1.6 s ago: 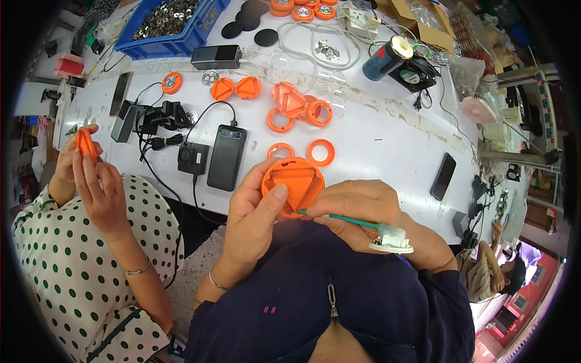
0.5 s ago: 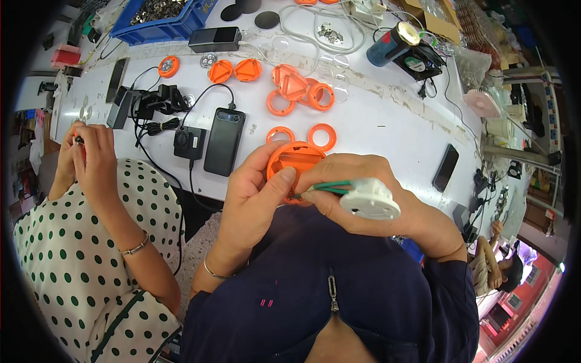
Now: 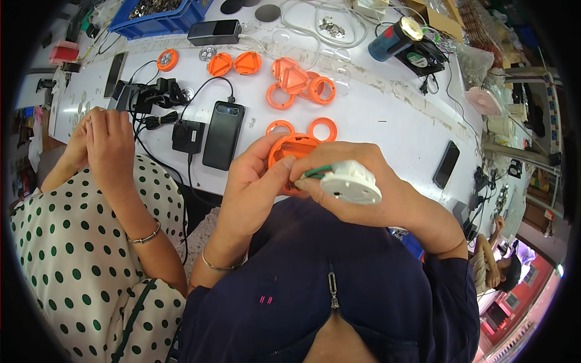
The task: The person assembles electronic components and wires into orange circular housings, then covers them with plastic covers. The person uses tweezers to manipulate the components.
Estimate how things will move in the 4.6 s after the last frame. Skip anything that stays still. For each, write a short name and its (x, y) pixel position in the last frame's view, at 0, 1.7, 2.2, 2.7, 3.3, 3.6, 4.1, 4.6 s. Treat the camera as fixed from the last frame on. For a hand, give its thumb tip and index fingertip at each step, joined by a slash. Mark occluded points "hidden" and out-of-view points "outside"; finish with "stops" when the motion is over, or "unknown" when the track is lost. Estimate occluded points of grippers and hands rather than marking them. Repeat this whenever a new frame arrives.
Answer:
orange circular housing: (294, 160) (255, 126) (229, 146) (252, 132) (231, 128) (219, 126) (218, 118) (219, 115)
white round tester with green wires: (340, 179) (230, 264) stops
left hand: (287, 158)/(294, 134) (153, 88)/(173, 65) (131, 178)/(161, 176) (280, 263)/(295, 251) (209, 127)/(226, 109) (198, 123)/(211, 106) (195, 125)/(207, 102) (194, 129)/(205, 100)
right hand: (310, 186)/(301, 178) (322, 188)/(316, 176) (322, 189)/(318, 181) (324, 188)/(319, 181) (319, 193)/(313, 185) stops

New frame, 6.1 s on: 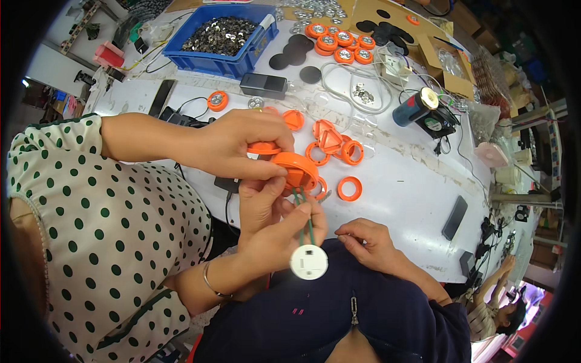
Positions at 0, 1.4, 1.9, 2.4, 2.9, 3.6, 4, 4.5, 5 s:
orange circular housing: (294, 173) (299, 168) (300, 178) hidden hidden (333, 226) (345, 238) (338, 237) (308, 222)
white round tester with green wires: (307, 245) (307, 245) (307, 245) (307, 245) (307, 245) (359, 215) (377, 206) (374, 189) (380, 168)
left hand: (273, 174)/(282, 155) (313, 206)/(318, 190) (266, 208)/(279, 213) (290, 182)/(303, 188) (318, 220)/(311, 215) (316, 228)/(311, 192) (340, 241)/(341, 219) (337, 243)/(339, 216) (308, 220)/(309, 206)
right hand: (345, 240)/(341, 233) (346, 241)/(342, 234) (330, 246)/(336, 221) (351, 235)/(353, 222) (360, 285)/(394, 256) (361, 231)/(376, 215) (381, 199)/(374, 203) (373, 180)/(371, 186) (378, 161)/(380, 164)

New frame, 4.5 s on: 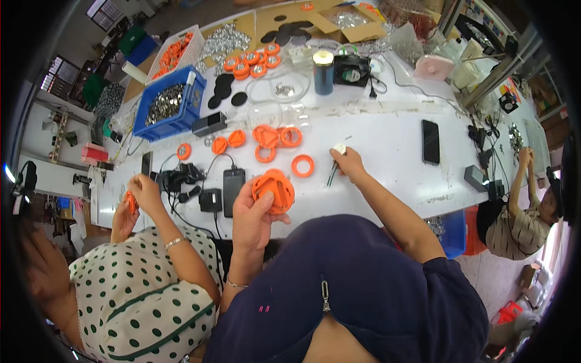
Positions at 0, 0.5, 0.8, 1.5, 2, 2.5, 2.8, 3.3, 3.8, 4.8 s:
orange circular housing: (273, 191) (260, 196) (256, 188) (250, 173) (255, 164) (266, 161) (264, 162) (260, 161) stops
white round tester with green wires: (337, 158) (333, 139) (332, 138) (329, 135) (349, 137) (336, 153) (334, 162) (324, 174) (319, 175) (316, 172)
left hand: (269, 194)/(270, 176) (256, 193)/(259, 185) (252, 186)/(254, 179) (245, 172)/(242, 160) (251, 161)/(249, 149) (260, 160)/(257, 146) (257, 161)/(254, 147) (255, 162)/(249, 145) stops
right hand: (329, 151)/(334, 157) (329, 134)/(336, 136) (339, 134)/(345, 129) (326, 146)/(338, 139) (341, 146)/(339, 144) (326, 163)/(323, 158) (322, 171)/(316, 164) (303, 184)/(306, 172) (301, 182)/(304, 169) (295, 175)/(290, 169)

